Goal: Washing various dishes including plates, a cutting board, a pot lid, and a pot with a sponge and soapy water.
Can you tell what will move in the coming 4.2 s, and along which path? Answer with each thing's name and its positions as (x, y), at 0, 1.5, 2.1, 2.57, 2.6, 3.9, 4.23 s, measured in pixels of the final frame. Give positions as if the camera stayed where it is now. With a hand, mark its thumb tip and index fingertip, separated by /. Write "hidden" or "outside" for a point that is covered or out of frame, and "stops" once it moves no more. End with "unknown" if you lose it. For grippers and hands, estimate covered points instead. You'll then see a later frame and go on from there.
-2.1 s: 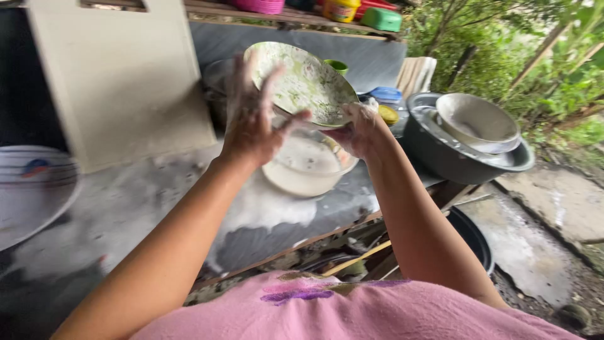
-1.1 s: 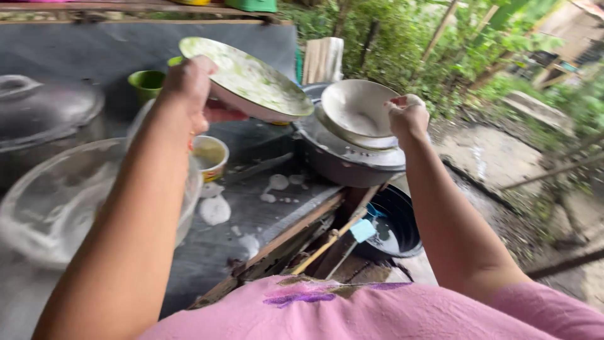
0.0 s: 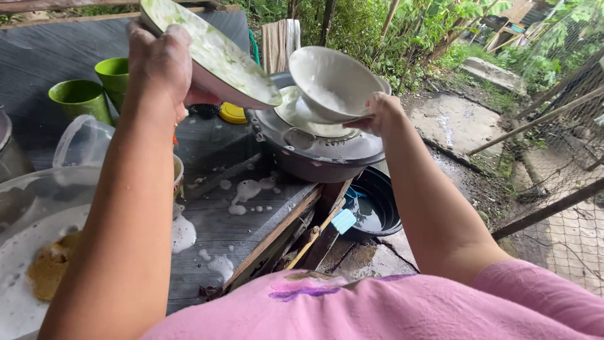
green patterned plate: (215, 55) (328, 121) stops
yellow sponge with scouring pad: (55, 266) (55, 266) (49, 248) outside outside outside outside
left hand: (179, 28)/(165, 19) outside outside outside outside outside outside
right hand: (376, 98)/(364, 107) (118, 230)/(88, 202) (117, 231)/(101, 216) outside outside outside outside

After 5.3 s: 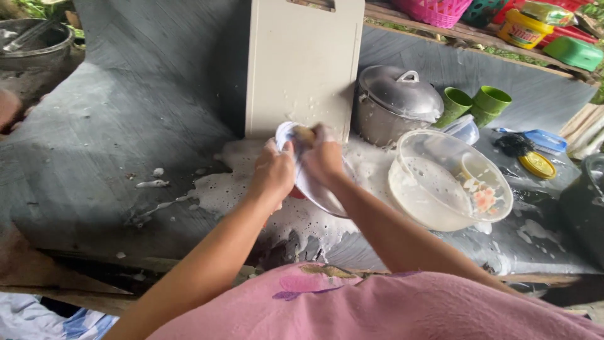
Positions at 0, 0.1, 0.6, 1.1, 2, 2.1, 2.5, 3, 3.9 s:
white plate with stripes: (316, 172) (318, 173) (317, 158) (314, 151) (315, 147) (316, 144) (314, 144) (305, 131) (334, 125)
yellow sponge with scouring pad: (304, 136) (323, 139) (299, 149) (315, 160) (337, 170) (311, 174) (318, 168) (321, 173) (424, 128)
left hand: (287, 143)/(281, 143) (287, 142)/(281, 143) (284, 136)/(276, 134) (282, 138)/(270, 128) (281, 135)/(269, 119) (280, 133)/(269, 116) (277, 134)/(265, 118) (271, 116)/(267, 101) (289, 103)/(311, 111)
right hand: (300, 139)/(305, 131) (319, 140)/(326, 132) (296, 155)/(300, 147) (322, 166)/(321, 157) (333, 177)/(331, 168) (324, 178)/(322, 167) (322, 172)/(322, 163) (320, 171)/(320, 168) (416, 121)/(425, 119)

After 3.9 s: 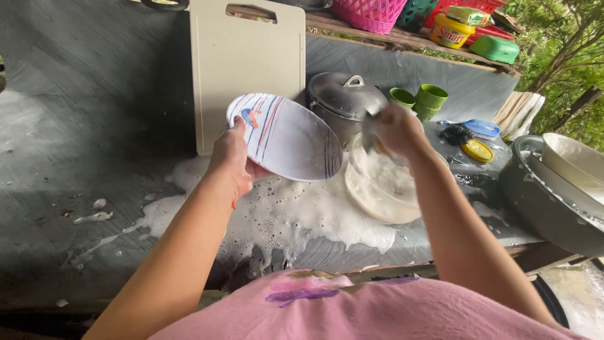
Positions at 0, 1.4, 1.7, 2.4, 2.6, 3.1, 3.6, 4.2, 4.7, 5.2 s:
white plate with stripes: (285, 137) (266, 141) (268, 151) (284, 91) (280, 101) (285, 130) (279, 133) (267, 82) (386, 114) (394, 100)
yellow sponge with scouring pad: (374, 130) (231, 126) (283, 130) (357, 90) (367, 120) (375, 162) (310, 86) (284, 115) (438, 127) (425, 152)
left hand: (240, 118)/(264, 123) (215, 112)/(220, 121) (222, 121)/(231, 128) (244, 118)/(251, 128) (242, 93)/(240, 91) (270, 110)/(271, 101) (268, 119)/(276, 101) (257, 96)/(250, 74) (399, 133)/(395, 122) (367, 82)/(354, 72)
right hand: (366, 124)/(374, 122) (219, 135)/(206, 112) (270, 145)/(275, 121) (340, 70)/(332, 71) (362, 110)/(361, 115) (362, 157)/(358, 148) (300, 74)/(297, 76) (294, 113)/(292, 105) (437, 105)/(414, 101) (421, 149)/(415, 144)

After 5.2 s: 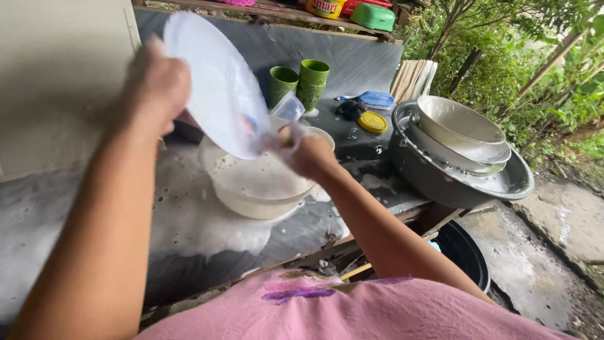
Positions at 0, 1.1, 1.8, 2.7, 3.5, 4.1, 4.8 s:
white bowl: (460, 127) (457, 113) (465, 133) stops
white plate with stripes: (217, 85) (427, 131) (463, 152) (463, 152) hidden hidden hidden
yellow sponge with scouring pad: (286, 140) (270, 174) (270, 174) (240, 156) outside (110, 184) outside
white cutting board: (61, 85) (61, 85) (61, 85) (47, 82) (29, 171) (30, 172) (46, 185)
left hand: (173, 65)/(169, 54) (432, 90)/(408, 103) (179, 60)/(169, 59) outside outside outside outside
right hand: (285, 137)/(283, 131) (478, 120)/(483, 116) (279, 187)/(258, 146) (223, 145)/(231, 138) outside (55, 191)/(53, 178) outside

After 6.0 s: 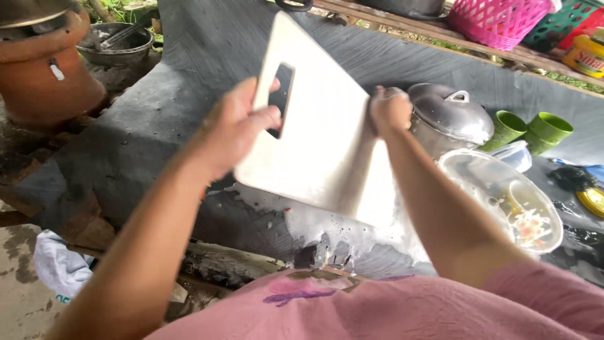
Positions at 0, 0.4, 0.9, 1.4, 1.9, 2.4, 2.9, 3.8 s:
yellow sponge with scouring pad: (385, 99) (472, 72) (489, 220) (375, 140) (313, 158) (307, 163) (266, 121) (343, 146)
white cutting board: (319, 127) (328, 65) (330, 147) (338, 161) (325, 157) (320, 149) (322, 154) (317, 159)
left hand: (278, 112)/(278, 89) (242, 53)/(237, 33) (271, 134)/(281, 134) (292, 138)/(305, 144) (279, 143)/(288, 147) (278, 137)/(286, 139) (273, 152)/(274, 139) (290, 142)/(288, 133)
right hand: (380, 84)/(383, 94) (487, 56)/(467, 64) (490, 144)/(483, 159) (375, 135)/(359, 122) (300, 167)/(302, 154) (318, 174)/(311, 167) (273, 130)/(263, 117) (347, 140)/(347, 148)

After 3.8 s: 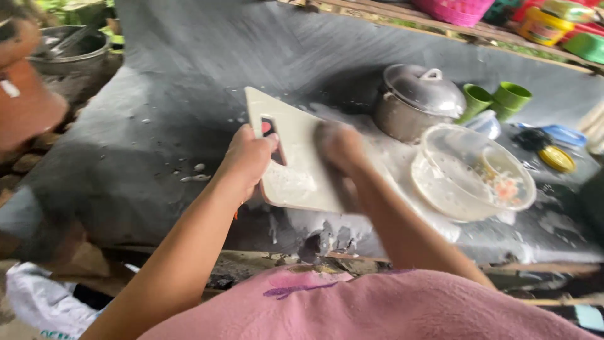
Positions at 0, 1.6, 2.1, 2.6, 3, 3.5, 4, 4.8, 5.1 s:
yellow sponge with scouring pad: (327, 138) (419, 145) (452, 143) (471, 162) (441, 165) (427, 175) (440, 154) (394, 100) (339, 97)
white cutting board: (302, 153) (323, 35) stops
metal pot lid: (425, 89) (425, 89) (425, 89) (425, 89) (425, 89) (437, 77) (443, 58) (386, 106) (380, 119)
right hand: (331, 132)/(331, 139) (429, 131)/(416, 135) (461, 131)/(457, 133) (474, 137)/(476, 131) (431, 159)/(431, 138) (434, 193)/(414, 163) (442, 169)/(433, 143) (386, 95)/(393, 88) (333, 108)/(339, 83)

